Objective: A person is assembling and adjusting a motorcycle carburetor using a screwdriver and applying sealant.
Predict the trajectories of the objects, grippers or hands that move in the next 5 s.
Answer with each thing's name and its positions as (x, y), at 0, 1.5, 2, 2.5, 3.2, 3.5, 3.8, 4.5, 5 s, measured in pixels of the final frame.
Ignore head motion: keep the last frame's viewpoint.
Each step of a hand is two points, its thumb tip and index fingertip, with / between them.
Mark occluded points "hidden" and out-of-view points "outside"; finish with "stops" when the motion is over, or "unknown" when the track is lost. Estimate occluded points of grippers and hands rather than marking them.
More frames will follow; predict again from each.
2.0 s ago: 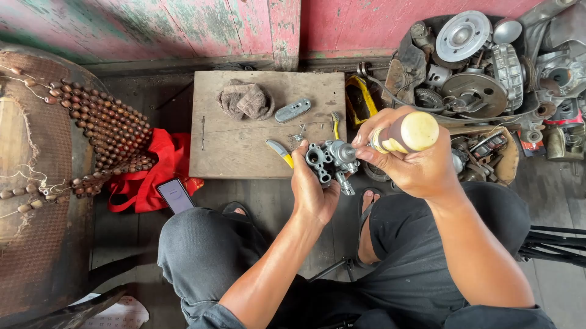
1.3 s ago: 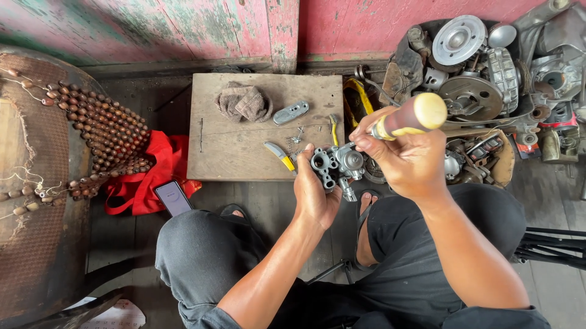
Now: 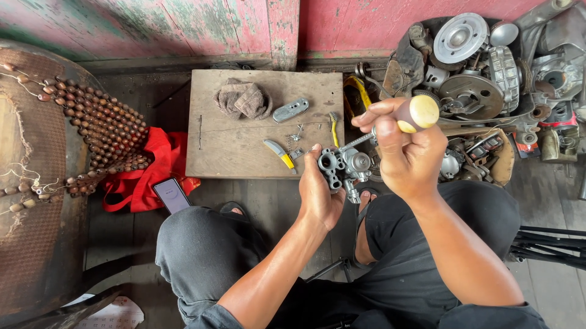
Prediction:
metal carburetor body: (342, 167) (352, 171) (344, 165) (345, 166) (338, 167) (336, 166) (331, 164) stops
yellow and brown screwdriver: (403, 122) (431, 136) (446, 131) (441, 146) (416, 139) (411, 133) (410, 139) (378, 116) (401, 126)
round metal carburetor cap: (361, 162) (370, 169) (362, 158) (363, 162) (355, 159) (353, 157) (347, 155) stops
left hand: (316, 147)/(334, 153) (330, 150)/(347, 154) (317, 145)/(338, 149) (320, 144)/(340, 149) (314, 145)/(331, 150) (311, 146)/(328, 150) (306, 145)/(325, 149) (309, 145)/(327, 150) (304, 142)/(323, 147)
right hand: (382, 119)/(370, 114) (403, 125)/(401, 137) (423, 132)/(418, 135) (419, 155)/(411, 150) (369, 150)/(389, 129) (363, 151)/(392, 126) (362, 153)/(390, 130) (360, 144)/(367, 126) (356, 141)/(366, 135)

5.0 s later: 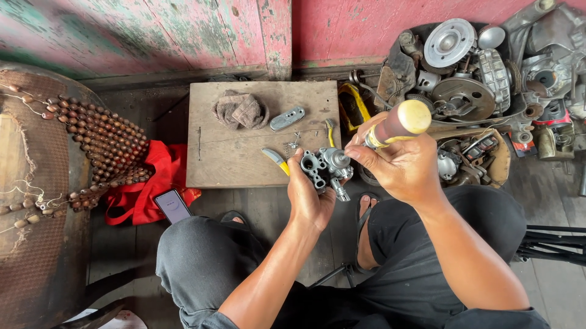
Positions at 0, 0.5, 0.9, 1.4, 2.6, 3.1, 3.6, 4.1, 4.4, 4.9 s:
yellow and brown screwdriver: (389, 130) (382, 137) (376, 136) (372, 141) (381, 131) (388, 129) (379, 128) (375, 133) (372, 132) (377, 130)

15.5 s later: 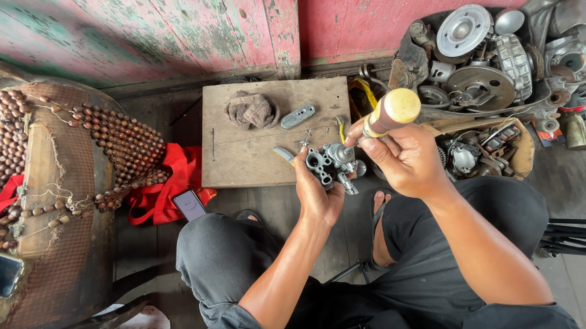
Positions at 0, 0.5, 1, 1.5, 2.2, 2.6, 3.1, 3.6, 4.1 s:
metal carburetor body: (330, 164) (326, 164) (320, 165) stops
yellow and brown screwdriver: (383, 119) (368, 116) (345, 141) (344, 139) (338, 153) (342, 143) (339, 144) (338, 155) (337, 155)
right hand: (360, 140)/(349, 141) (352, 143)/(350, 135) (338, 153)/(347, 154) (339, 151)/(344, 151) (344, 154)/(339, 160) (342, 153)/(341, 149) (342, 153)/(340, 146) (345, 155)/(332, 147) (342, 155)/(335, 148)

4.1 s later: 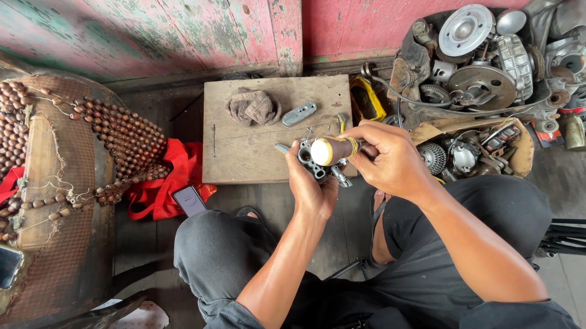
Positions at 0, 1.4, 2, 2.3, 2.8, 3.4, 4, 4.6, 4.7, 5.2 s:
metal carburetor body: (320, 163) (321, 159) (317, 155) (318, 158) (319, 157) (315, 153) (318, 156) (306, 154) (301, 155) (280, 159)
yellow and brown screwdriver: (341, 149) (344, 129) (333, 160) (348, 140) (355, 124) (332, 162) (355, 117) (364, 92) (361, 94) (337, 129)
round metal carburetor cap: hidden (334, 148) (329, 143) (325, 145) (334, 130) (330, 143) (338, 128) (349, 117) (348, 118) (336, 142)
left hand: (296, 142)/(315, 143) (294, 143)/(314, 142) (293, 144)/(310, 144) (291, 140)/(311, 141) (291, 138)/(310, 140) (292, 142)/(309, 142) (290, 138)/(311, 140) (275, 138)/(297, 140) (270, 139)/(292, 141) (246, 146)/(272, 146)
right hand: (345, 149)/(338, 141) (339, 143)/(336, 138) (330, 163)/(328, 139) (336, 148)/(332, 130) (335, 141)/(333, 124) (333, 159)/(329, 133) (340, 136)/(334, 129) (352, 110)/(343, 120) (354, 113)/(350, 125) (339, 138)/(344, 142)

